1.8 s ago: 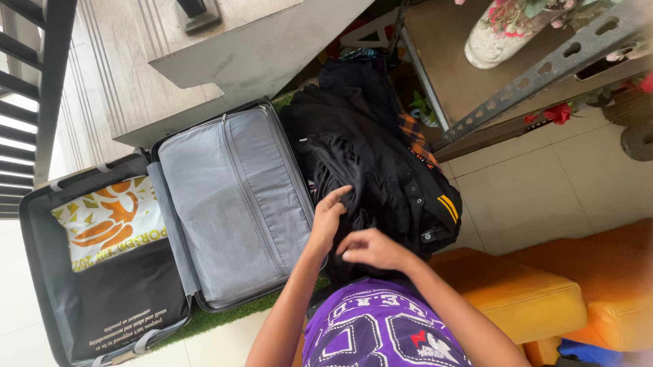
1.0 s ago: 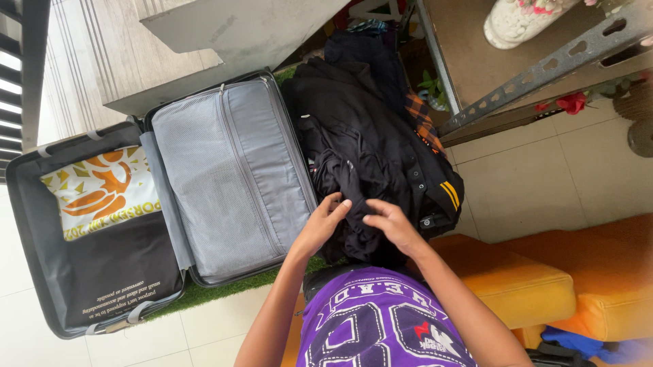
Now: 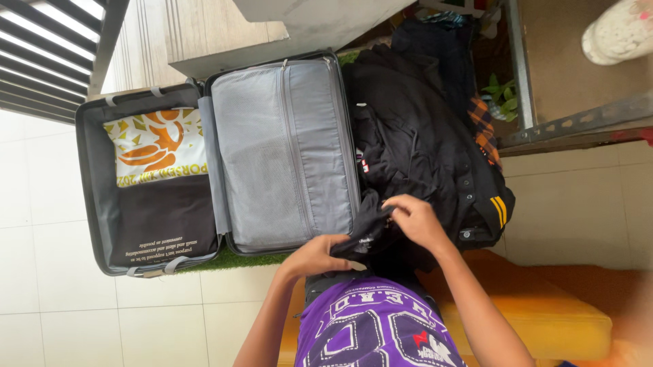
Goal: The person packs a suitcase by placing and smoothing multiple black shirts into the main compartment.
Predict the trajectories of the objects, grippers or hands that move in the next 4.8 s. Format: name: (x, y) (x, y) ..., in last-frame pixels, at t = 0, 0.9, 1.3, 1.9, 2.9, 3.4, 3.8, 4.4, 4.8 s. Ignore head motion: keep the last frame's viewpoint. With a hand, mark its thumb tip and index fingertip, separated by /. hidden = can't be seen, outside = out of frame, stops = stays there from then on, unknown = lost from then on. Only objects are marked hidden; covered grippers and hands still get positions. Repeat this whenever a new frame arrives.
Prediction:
black T-shirt with tan graphic: (380, 224) (316, 223) (326, 221) (320, 217) (218, 204) (267, 125) (281, 139) (285, 145) (294, 151)
left hand: (351, 270)/(357, 255) (260, 236)/(265, 229) (291, 242)/(294, 218) (278, 217)/(288, 201) (141, 190)/(145, 182) (198, 51)/(199, 47) (233, 135)/(212, 118) (217, 156)/(213, 151) (235, 202)/(224, 192)
right hand: (392, 212)/(384, 206) (336, 170)/(330, 158) (295, 200)/(309, 180) (293, 238)/(291, 227) (305, 180)/(299, 166) (313, 38)/(312, 28) (319, 138)/(339, 118) (373, 130)/(376, 126) (382, 192)/(385, 185)

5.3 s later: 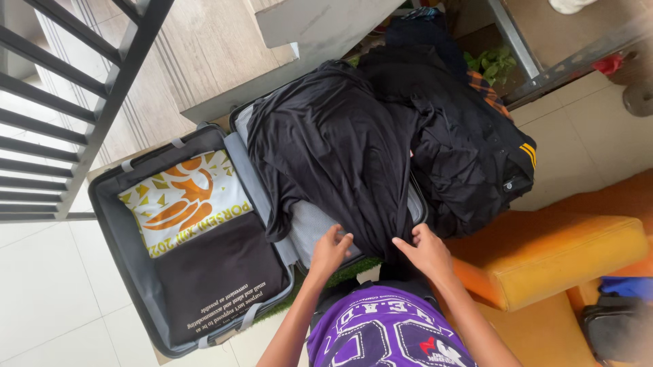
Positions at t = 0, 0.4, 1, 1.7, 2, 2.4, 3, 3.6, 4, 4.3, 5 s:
black T-shirt with tan graphic: (337, 158) (343, 159) (363, 174) (362, 182) (355, 183) (344, 179) (327, 191) (329, 189) (333, 179) (330, 162) (331, 163)
left hand: (349, 236)/(341, 228) (372, 242)/(364, 233) (362, 265)/(356, 254) (293, 247)/(282, 239) (275, 188)/(255, 179) (263, 164)/(255, 164) (212, 176)/(198, 169) (355, 197)/(353, 186) (380, 147)/(376, 134) (403, 102)/(400, 79) (406, 76)/(407, 69)
right hand: (395, 241)/(415, 235) (402, 234)/(411, 229) (430, 229)/(436, 234) (436, 237)/(441, 222) (389, 255)/(390, 227) (380, 254)/(381, 228) (380, 255)/(380, 229) (398, 223)/(396, 210) (429, 123)/(440, 113) (419, 107)/(426, 97) (448, 83)/(444, 84)

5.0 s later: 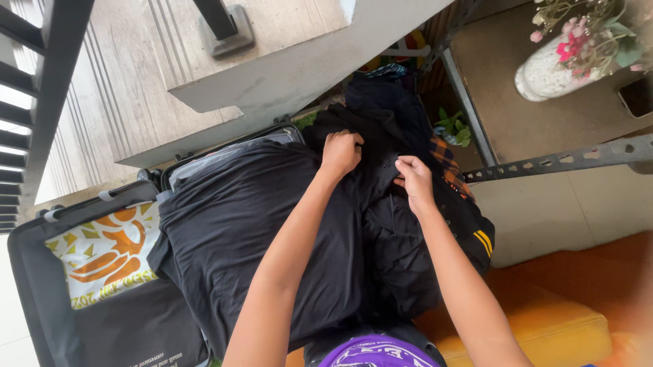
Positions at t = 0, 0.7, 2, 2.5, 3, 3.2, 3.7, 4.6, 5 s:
black T-shirt with tan graphic: (267, 240) (262, 245) (262, 243) (273, 252) (255, 232) (257, 242) (259, 240) (247, 247) (252, 248)
left hand: (357, 148)/(360, 140) (345, 176)/(331, 161) (334, 186)/(333, 171) (184, 221)/(163, 210) (137, 182)/(127, 182) (182, 195)/(150, 179) (204, 225)/(178, 210) (221, 272)/(191, 258) (243, 300)/(223, 277)
right hand: (398, 161)/(396, 159) (336, 218)/(335, 196) (345, 221)/(344, 211) (318, 165)/(325, 142) (291, 113)/(296, 109) (262, 156)/(259, 135) (272, 180)/(273, 153) (290, 244)/(298, 217) (286, 277)/(287, 249)

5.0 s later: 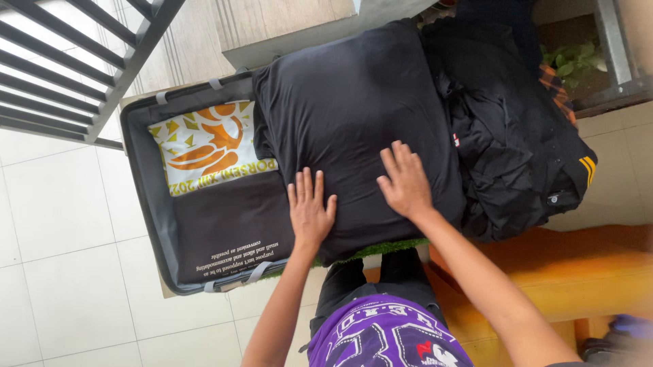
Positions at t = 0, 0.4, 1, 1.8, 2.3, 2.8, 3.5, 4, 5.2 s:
black T-shirt with tan graphic: (357, 141) (355, 140) (353, 156) (362, 152) (356, 160) (362, 159) (356, 154) (354, 150) (356, 132)
left hand: (334, 196)/(317, 171) (349, 215)/(337, 188) (311, 246)/(290, 234) (318, 238)/(308, 237) (310, 265)/(307, 262) (304, 235)/(294, 233) (291, 217)/(273, 203) (409, 186)/(405, 172) (474, 111)/(465, 84)
right hand: (381, 178)/(388, 149) (363, 213)/(366, 187) (459, 220)/(467, 202) (450, 226)/(451, 220) (455, 229)/(451, 226) (444, 227)/(457, 210) (401, 225)/(408, 206) (445, 119)/(456, 112) (463, 55)/(460, 56)

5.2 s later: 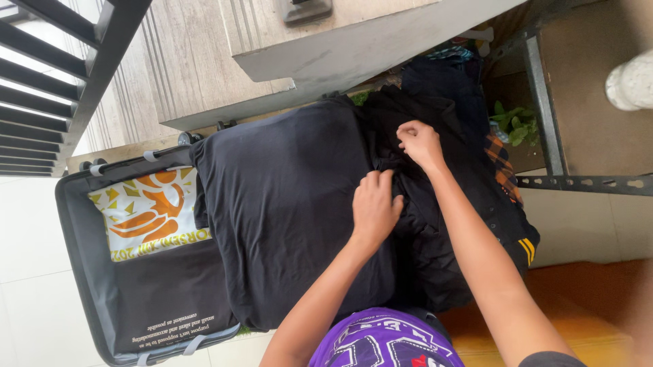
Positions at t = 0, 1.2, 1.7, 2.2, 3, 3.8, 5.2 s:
black T-shirt with tan graphic: (291, 209) (289, 221) (286, 220) (291, 220) (284, 231) (289, 225) (288, 209)
left hand: (400, 197)/(390, 172) (342, 182)/(339, 175) (346, 218)/(340, 204) (367, 209)/(362, 203) (374, 264)/(362, 266) (361, 272)/(355, 255) (365, 275)/(361, 267)
right hand: (399, 132)/(399, 130) (317, 137)/(317, 136) (393, 243)/(387, 228) (381, 272)/(389, 267) (358, 328)/(369, 334) (359, 326)/(366, 328) (298, 114)/(303, 107)

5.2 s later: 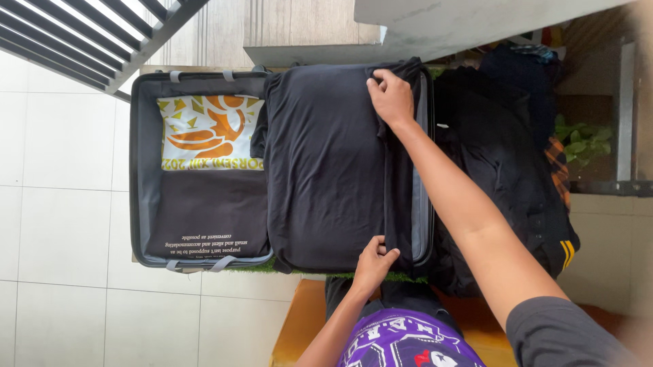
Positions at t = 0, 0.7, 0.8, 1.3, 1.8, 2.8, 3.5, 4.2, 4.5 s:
black T-shirt with tan graphic: (337, 168) (331, 177) (327, 184) (328, 185) (332, 190) (341, 170) (345, 173) (339, 170) (334, 171)
left hand: (396, 249)/(391, 242) (382, 271)/(380, 272) (384, 286)/(380, 277) (365, 296)/(365, 293) (324, 278)/(330, 268) (344, 138)/(335, 111) (260, 150)/(254, 151) (244, 157)/(233, 156) (242, 160)/(238, 163)
right hand: (371, 80)/(377, 75) (387, 303)/(393, 294) (380, 307)/(389, 297) (396, 290)/(401, 282) (392, 280)/(396, 271) (365, 206)/(375, 182) (308, 176)/(307, 162) (241, 128)/(244, 122) (232, 130)/(229, 126)

